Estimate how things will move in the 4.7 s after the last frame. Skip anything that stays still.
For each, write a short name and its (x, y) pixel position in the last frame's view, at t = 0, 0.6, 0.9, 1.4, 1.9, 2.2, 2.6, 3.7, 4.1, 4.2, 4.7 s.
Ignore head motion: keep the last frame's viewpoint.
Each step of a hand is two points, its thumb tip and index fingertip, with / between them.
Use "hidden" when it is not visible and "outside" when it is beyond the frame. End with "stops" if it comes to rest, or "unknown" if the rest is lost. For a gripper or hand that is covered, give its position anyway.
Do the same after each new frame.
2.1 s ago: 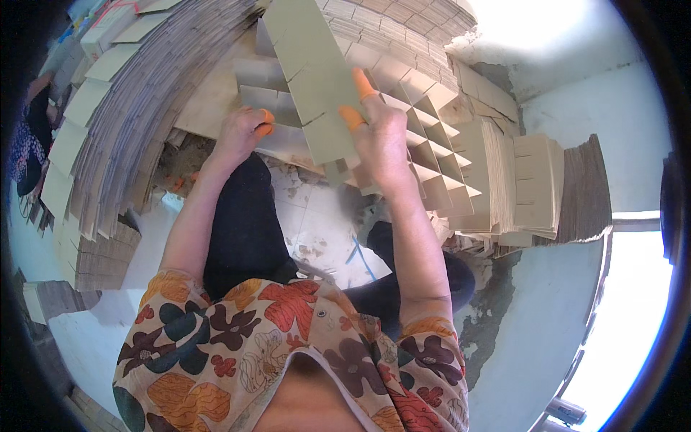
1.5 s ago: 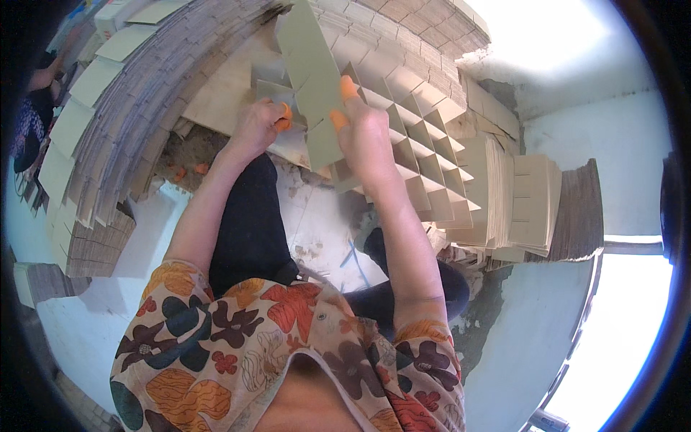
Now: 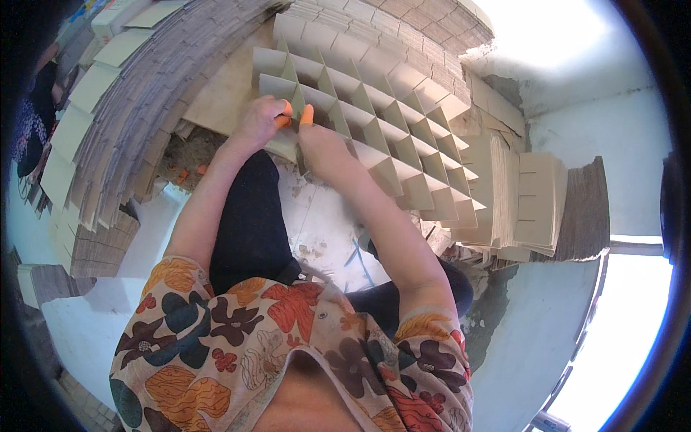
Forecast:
assembled cardboard divider grid: (365, 132) (356, 131) (358, 131) (300, 53) (105, 63) (161, 3) stops
short slotted cardboard strip: hidden hidden hidden hidden hidden hidden (521, 210) (520, 182) (523, 160) (511, 148) (494, 142)
long slotted cardboard strip: hidden hidden hidden hidden hidden hidden (390, 74) (383, 72) (387, 73) (381, 76) (389, 114)
left hand: (286, 121)/(287, 114) (306, 112)/(330, 72) (314, 96)/(334, 78) (233, 86)/(249, 64) (117, 77)/(114, 72) (223, 78)/(209, 75) (343, 168)/(337, 161) (421, 86)/(433, 76) (423, 82)/(428, 82) (419, 84)/(421, 84) (429, 138)/(434, 137)
right hand: (309, 152)/(309, 135) (400, 121)/(422, 120) (388, 154)/(391, 144) (471, 197)/(524, 156) unknown

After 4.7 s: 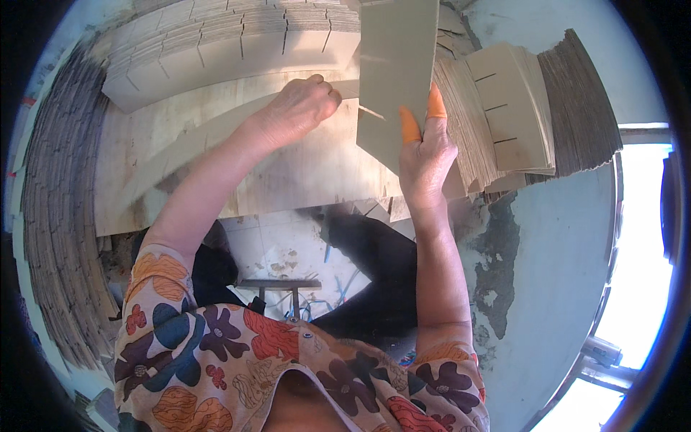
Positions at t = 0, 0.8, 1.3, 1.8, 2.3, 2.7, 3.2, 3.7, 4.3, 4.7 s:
short slotted cardboard strip: (395, 76) (395, 78) (368, 67) (372, 57) (379, 55) (376, 53) (364, 55) (370, 68) (370, 70) (364, 69)
long slotted cardboard strip: (232, 124) (241, 134) (243, 143) (281, 151) (295, 145) (290, 145) (287, 153) (288, 154) (295, 155) (292, 163)
long slotted cardboard strip: hidden hidden hidden hidden (219, 61) (225, 74) (242, 88) (277, 119) stops
left hand: (318, 106)/(325, 100) (320, 119)/(327, 113) (326, 132)/(332, 125) (328, 81)/(314, 57) (294, 36)/(306, 22) (302, 47)/(314, 39) (310, 60)/(317, 55) (332, 66)/(326, 56) (291, 35)/(299, 25) (307, 34)/(307, 30)
right hand: (407, 114)/(435, 84) (404, 113)/(433, 80) (389, 135)/(414, 79) (380, 138)/(405, 85) (382, 134)/(414, 82) (379, 132)/(409, 79) (377, 138)/(403, 82) (376, 144)/(395, 92) (379, 148)/(397, 96) (378, 150)/(393, 97)

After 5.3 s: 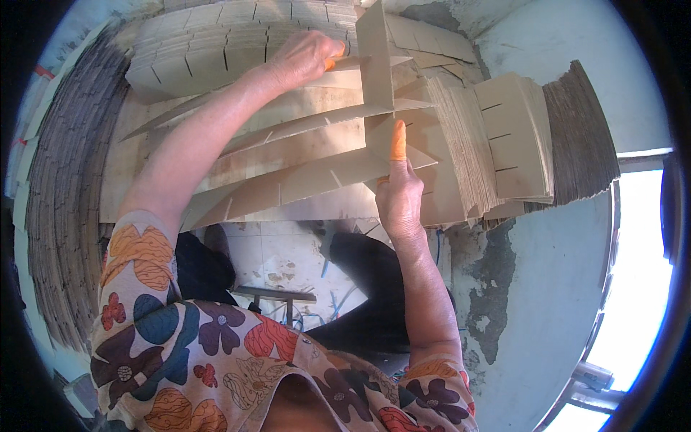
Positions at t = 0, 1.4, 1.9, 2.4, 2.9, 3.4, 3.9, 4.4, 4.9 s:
short slotted cardboard strip: (378, 92) (370, 158) stops
long slotted cardboard strip: (297, 181) (290, 201) (290, 201) (270, 204) (267, 199) stops
long slotted cardboard strip: (289, 127) (289, 127) (289, 127) (289, 127) (236, 164) (241, 157) (240, 181) stops
long slotted cardboard strip: (254, 84) (223, 158) stops
short slotted cardboard strip: hidden (427, 143) (445, 143) (376, 145) (355, 144) (340, 151) (338, 153) (341, 150) (339, 147)
left hand: (326, 56)/(325, 53) (272, 148)/(268, 125) (252, 189)/(241, 168) (285, 195)/(283, 181) (291, 184)/(286, 170) (277, 138)/(273, 131) (309, 161)/(302, 138) (306, 185)/(296, 176) (305, 184)/(296, 177)
right hand: (383, 176)/(404, 125) (457, 183)/(469, 166) (473, 175)/(489, 173) (420, 183)/(434, 139) (396, 182)/(398, 146) (373, 190)/(367, 147) (374, 195)/(370, 144) (378, 194)/(373, 144) (376, 194)/(368, 145)

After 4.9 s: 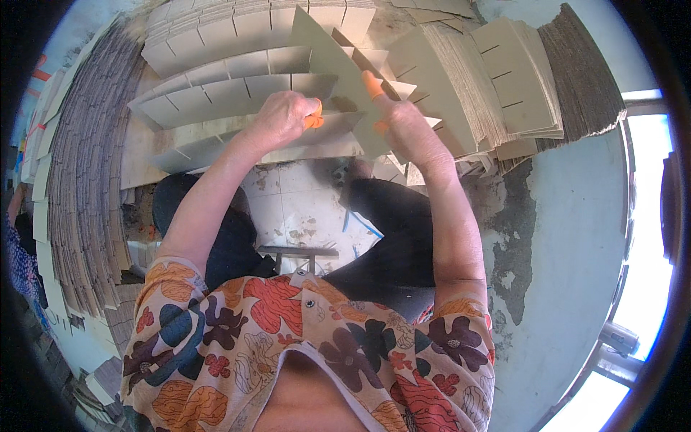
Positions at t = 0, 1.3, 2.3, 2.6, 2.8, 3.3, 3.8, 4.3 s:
left hand: (317, 120)/(308, 114) (266, 63)/(265, 58) (299, 87)/(288, 83) (299, 83)/(287, 77) (300, 84)/(294, 78) (324, 120)/(311, 116) (308, 61)/(294, 56) (284, 67)/(283, 60)
right hand: (385, 123)/(372, 77) (386, 121)/(373, 78) (384, 117)/(371, 75) (388, 116)/(376, 75) (384, 119)/(372, 77) (384, 124)/(374, 84) (370, 98)/(370, 85) (360, 106)/(358, 105)

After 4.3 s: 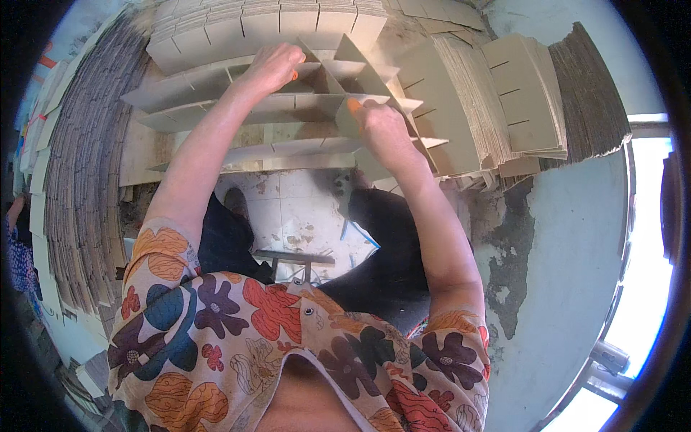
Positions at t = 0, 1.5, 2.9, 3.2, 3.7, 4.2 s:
long slotted cardboard strip: (283, 149) (283, 149) (275, 148) (281, 146) (281, 146) (266, 148)
short slotted cardboard strip: hidden (426, 66) (291, 106) stops
short slotted cardboard strip: hidden hidden hidden (421, 90) (437, 100) (338, 79)
left hand: (288, 72)/(288, 65) (286, 140)/(276, 117) (295, 139)/(287, 132) (294, 144)/(289, 122) (264, 144)/(255, 123) (252, 147)/(250, 136)
right hand: (364, 118)/(362, 116) (458, 100)/(478, 65) (332, 127)/(327, 117) (431, 96)/(433, 83) (469, 125)/(483, 118) (381, 102)/(396, 59)

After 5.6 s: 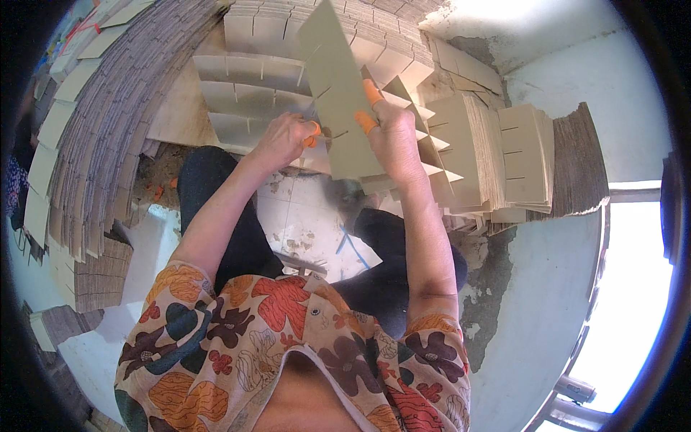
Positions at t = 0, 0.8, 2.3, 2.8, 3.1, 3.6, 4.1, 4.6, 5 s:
long slotted cardboard strip: (313, 146) (319, 144) (310, 148) (297, 145) (296, 145) (319, 144) (332, 148) stops
short slotted cardboard strip: (340, 95) (315, 109) hidden hidden (325, 109) stops
short slotted cardboard strip: hidden hidden (336, 82) (296, 88) (290, 102) (286, 110) stops
left hand: (310, 140)/(309, 135) (313, 141)/(315, 135) (257, 134)/(258, 121) (262, 133)/(262, 125) (264, 134)/(264, 124) (262, 130)/(264, 122) (266, 140)/(267, 110) (261, 135)/(262, 105) (255, 133)/(255, 104)
right hand: (361, 120)/(366, 101) (345, 133)/(342, 129) (373, 125)/(388, 84) (333, 117)/(331, 99) (323, 131)/(316, 111) (307, 156)/(308, 137) (476, 173)/(488, 168) (469, 183)/(482, 175) (468, 181)/(484, 170)

